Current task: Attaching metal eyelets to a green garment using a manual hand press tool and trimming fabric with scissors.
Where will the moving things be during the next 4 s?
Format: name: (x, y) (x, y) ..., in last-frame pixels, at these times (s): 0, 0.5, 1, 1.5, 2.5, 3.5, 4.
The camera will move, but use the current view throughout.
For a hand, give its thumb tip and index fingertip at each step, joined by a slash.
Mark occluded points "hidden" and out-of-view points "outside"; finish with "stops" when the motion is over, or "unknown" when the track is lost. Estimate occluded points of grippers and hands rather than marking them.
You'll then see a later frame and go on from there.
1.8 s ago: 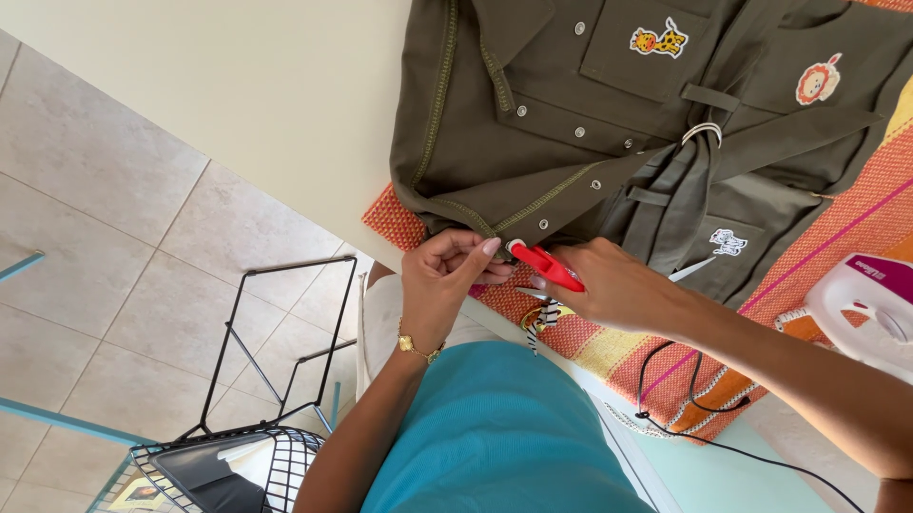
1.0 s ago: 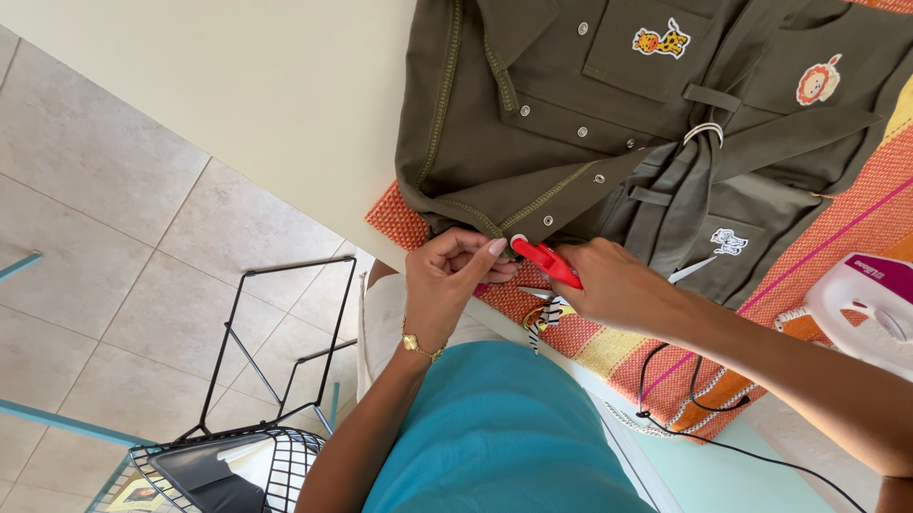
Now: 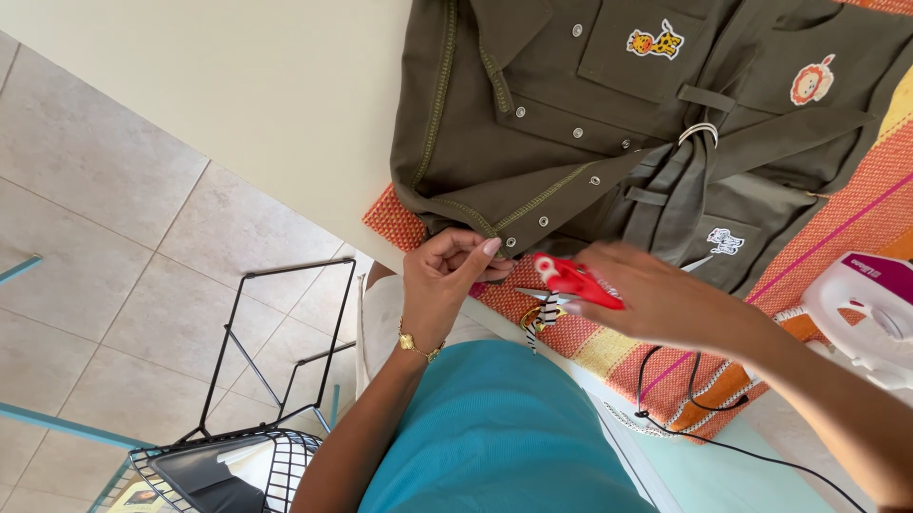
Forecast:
red snap pliers: (578, 281) (630, 240) stops
small metal eyelet ring: (511, 242) (509, 245) hidden hidden hidden (655, 413) hidden
left hand: (498, 244)/(496, 248) (498, 246)/(492, 252) (501, 245)/(484, 246) (504, 247)/(483, 246) (503, 250)/(479, 243) (510, 280)/(507, 275) (651, 407)/(658, 406)
right hand: (562, 308)/(571, 281) (549, 274)/(555, 253) (516, 255)/(525, 249) (527, 251)/(531, 249) (607, 255)/(615, 249) (644, 397)/(665, 429) (646, 346)/(674, 387)

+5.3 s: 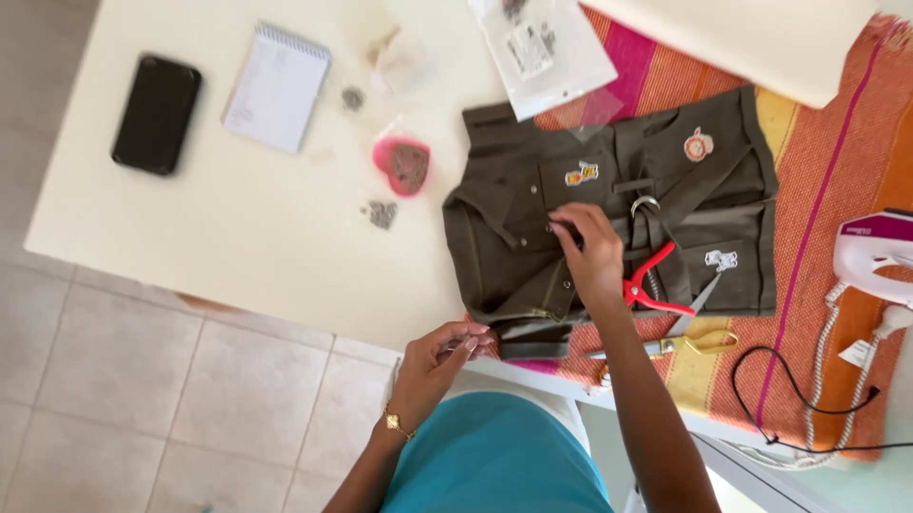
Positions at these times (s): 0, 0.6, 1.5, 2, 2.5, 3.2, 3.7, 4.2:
olive green garment: (606, 217) (606, 217) (598, 224) (600, 219) (594, 218) (604, 214) (614, 227) (576, 230)
large gold-handled scissors: (668, 342) (668, 342) (693, 389) (631, 343) (642, 338) (740, 259) (704, 269) hidden
left hand: (475, 339)/(487, 330) (517, 350)/(533, 345) (540, 305)/(550, 298) (572, 329)/(578, 328) (581, 331)/(580, 335) (558, 317)/(563, 320) (548, 312)/(547, 321) (469, 363)/(475, 358)
right hand: (555, 222)/(553, 216) (701, 358)/(703, 353) (729, 390)/(712, 385) (639, 356)/(641, 379) (644, 350)/(661, 374) (741, 290)/(742, 269) (708, 301)/(727, 270) (606, 255)/(608, 229)

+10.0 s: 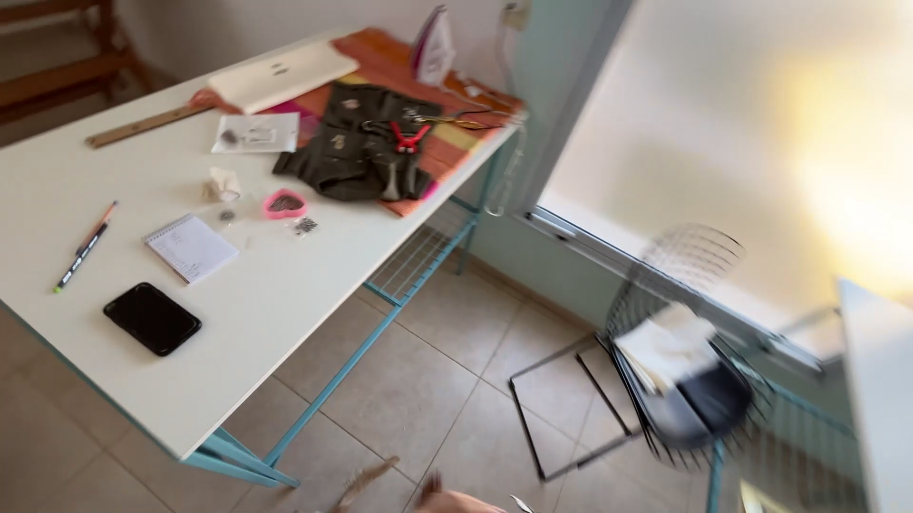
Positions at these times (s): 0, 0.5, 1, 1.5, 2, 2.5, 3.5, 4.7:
small silver scissors with striped ribbon: hidden (580, 257) (490, 114) (391, 128) (393, 137) (390, 135) (399, 148) (399, 146)

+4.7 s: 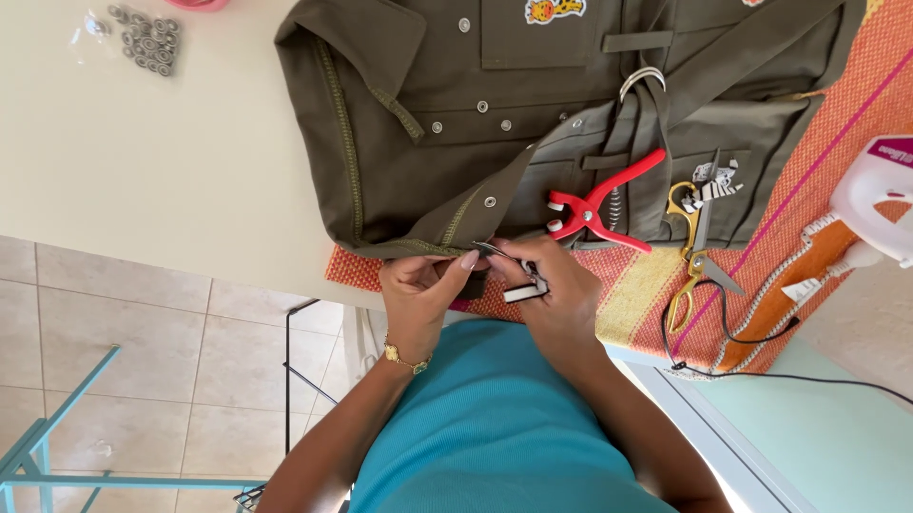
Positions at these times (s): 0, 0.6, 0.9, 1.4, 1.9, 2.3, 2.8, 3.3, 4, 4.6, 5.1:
small silver scissors with striped ribbon: (511, 261) (512, 259) (513, 270) (511, 268) (523, 313) (532, 335) (564, 316) (512, 273) (515, 272) (498, 283) (512, 258)
left hand: (477, 257)/(470, 248) (474, 265)/(468, 247) (472, 262)/(464, 246) (462, 263)/(457, 261) (429, 200)/(460, 207) (458, 209)/(472, 203) (468, 239)/(475, 245) (469, 241)/(472, 244) (469, 251)/(469, 234) (468, 256)/(468, 228) (471, 254)/(474, 253)
right hand: (483, 255)/(494, 244) (497, 254)/(497, 266) (497, 271)/(498, 270) (496, 265)/(491, 267) (528, 326)/(512, 301) (542, 346)/(522, 327) (574, 340)/(557, 323) (497, 328)/(496, 299) (505, 319)/(504, 296) (516, 286)/(499, 316) (520, 251)/(535, 255)

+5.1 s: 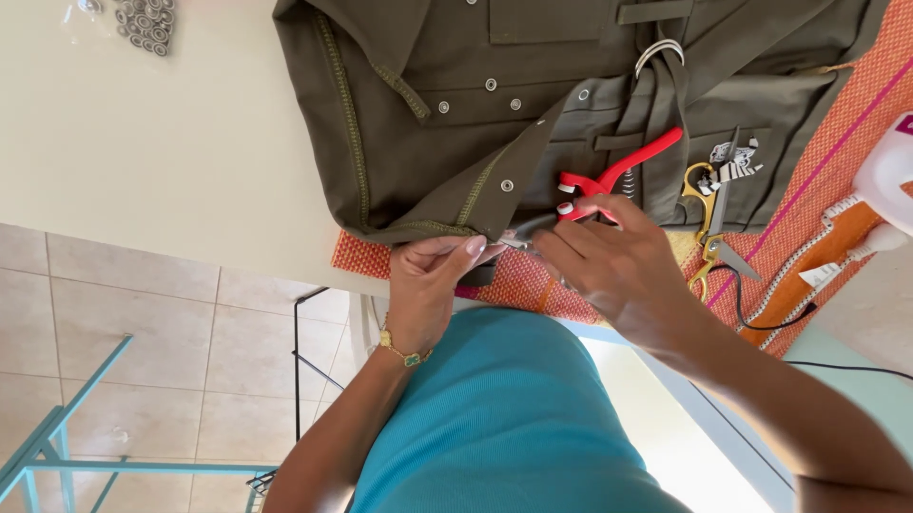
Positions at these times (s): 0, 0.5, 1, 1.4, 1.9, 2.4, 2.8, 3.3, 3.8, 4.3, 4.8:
small silver scissors with striped ribbon: (525, 245) (510, 237) (512, 239) (508, 240) (506, 247) (509, 243) (520, 255) (525, 275) (517, 260) (512, 251) (509, 252)
left hand: (482, 241)/(484, 240) (486, 242)/(480, 238) (486, 243)/(475, 241) (479, 254)/(480, 249) (480, 267)/(486, 259) (482, 261)/(494, 249) (483, 263)/(483, 247) (493, 263)/(485, 253) (483, 258)/(481, 259) (482, 254)/(477, 268) (471, 251)/(470, 264)
right hand: (533, 237)/(548, 242) (555, 242)/(554, 249) (568, 239)/(563, 251) (577, 217)/(548, 226) (546, 198)/(558, 226) (584, 209)/(552, 243) (597, 231)/(575, 259) (518, 303)/(539, 273) (555, 269)/(564, 268) (525, 269)/(545, 266) (555, 248)/(554, 259)

